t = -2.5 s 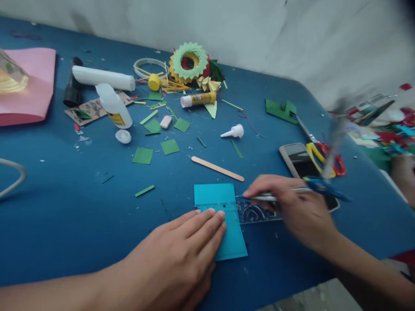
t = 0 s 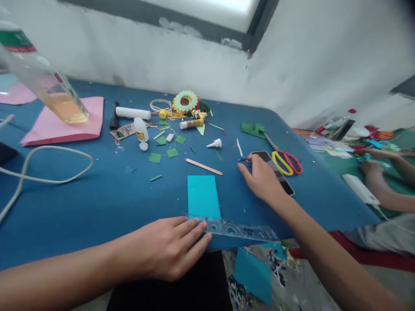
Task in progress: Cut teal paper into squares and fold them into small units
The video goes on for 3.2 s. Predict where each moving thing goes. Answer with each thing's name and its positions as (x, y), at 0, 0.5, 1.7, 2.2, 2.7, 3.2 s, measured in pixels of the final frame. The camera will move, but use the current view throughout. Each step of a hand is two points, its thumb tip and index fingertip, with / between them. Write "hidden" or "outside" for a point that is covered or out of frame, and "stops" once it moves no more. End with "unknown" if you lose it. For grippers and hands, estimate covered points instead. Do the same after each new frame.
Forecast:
folded teal paper: (204, 198) (204, 198) (206, 216) (200, 219) (187, 204) (170, 185)
clear plastic stencil ruler: (230, 230) (134, 191) (130, 194) stops
blue and silver drawing compass: (243, 158) (235, 164) (235, 168) stops
left hand: (193, 251)/(211, 240) (99, 222)/(104, 209) (201, 200)/(204, 173) unknown
right hand: (239, 164)/(243, 161) (243, 172)/(238, 169) (203, 191)/(200, 184) (208, 198)/(209, 196) (209, 201)/(210, 198) (213, 180)/(210, 177)

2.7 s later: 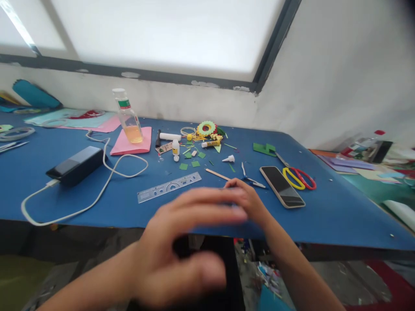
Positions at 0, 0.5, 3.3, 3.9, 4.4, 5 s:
folded teal paper: (208, 193) (199, 177) (164, 134) (176, 142) stops
scissors with red and yellow handles: (291, 172) (291, 172) (210, 176) stops
right hand: (223, 191)/(224, 191) (226, 178)/(225, 178) (196, 184)/(202, 177) (200, 185)/(200, 180) (205, 189)/(200, 180) (196, 199)/(201, 181)

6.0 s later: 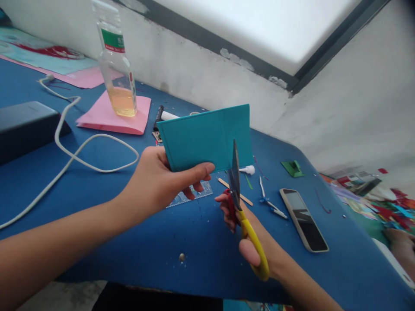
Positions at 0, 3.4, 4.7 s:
right hand: (220, 242)/(215, 202) (219, 224)/(214, 207) unknown

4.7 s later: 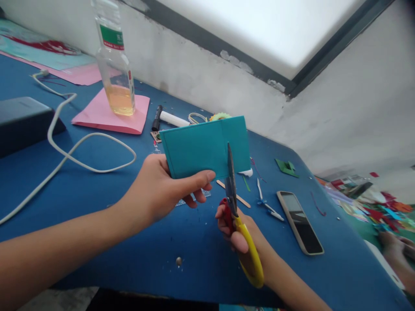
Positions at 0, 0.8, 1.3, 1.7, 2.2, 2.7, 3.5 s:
folded teal paper: (206, 149) (205, 150) (215, 167) (214, 168) (213, 168) (210, 181) (213, 193)
scissors with red and yellow handles: hidden (233, 215) (237, 214) (237, 215) (236, 214) (252, 201) (264, 193)
left hand: (216, 177)/(209, 185) (217, 176)/(210, 182) (223, 194)/(216, 202) (225, 195)/(216, 201) (224, 194)/(214, 200) (226, 202)/(218, 207) (221, 189)/(211, 166)

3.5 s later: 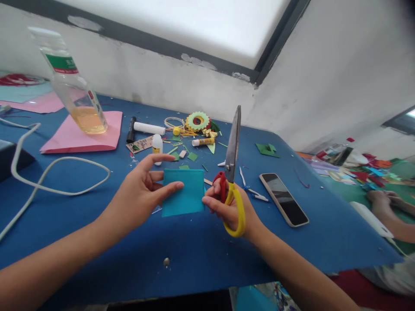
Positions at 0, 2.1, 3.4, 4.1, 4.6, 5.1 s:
folded teal paper: (184, 192) (159, 160) (139, 158) (145, 156) (145, 155) (144, 158)
scissors with red and yellow handles: (231, 181) (213, 195) (207, 209) (210, 207) (212, 208) (214, 211)
left hand: (187, 186)/(179, 168) (183, 184)/(174, 184) (170, 175)/(162, 174) (174, 178)/(166, 175) (174, 177)/(167, 174) (173, 180)/(168, 181)
right hand: (203, 199)/(216, 193) (211, 224)/(197, 202) (190, 245)/(195, 210) (203, 223)/(203, 221) (198, 219)/(198, 212) (197, 218)/(197, 214)

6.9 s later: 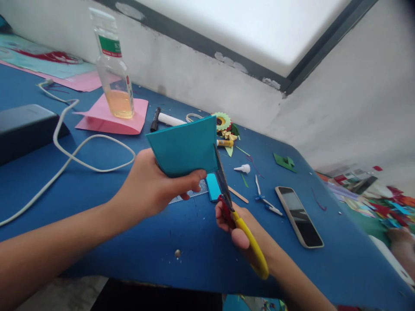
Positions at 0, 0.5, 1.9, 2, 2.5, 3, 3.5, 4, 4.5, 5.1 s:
folded teal paper: (185, 148) (186, 147) (185, 148) (186, 148) (196, 165) (197, 165) (196, 165) (197, 167) (206, 182) (207, 183)
left hand: (210, 176)/(200, 178) (211, 173)/(201, 171) (210, 173)/(201, 170) (210, 174)/(201, 170) (215, 191)/(210, 187) (218, 191)/(211, 186) (218, 189)/(210, 185) (219, 196)/(213, 192) (224, 211)/(221, 209) (223, 211)/(220, 209)
right hand: (235, 227)/(217, 219) (226, 221)/(216, 223) (229, 221)/(218, 230) (230, 221)/(219, 228) (235, 226)/(217, 220) (227, 217)/(215, 223) (217, 216)/(214, 227) (223, 219)/(211, 220) (240, 235)/(218, 226) (233, 223)/(220, 228)

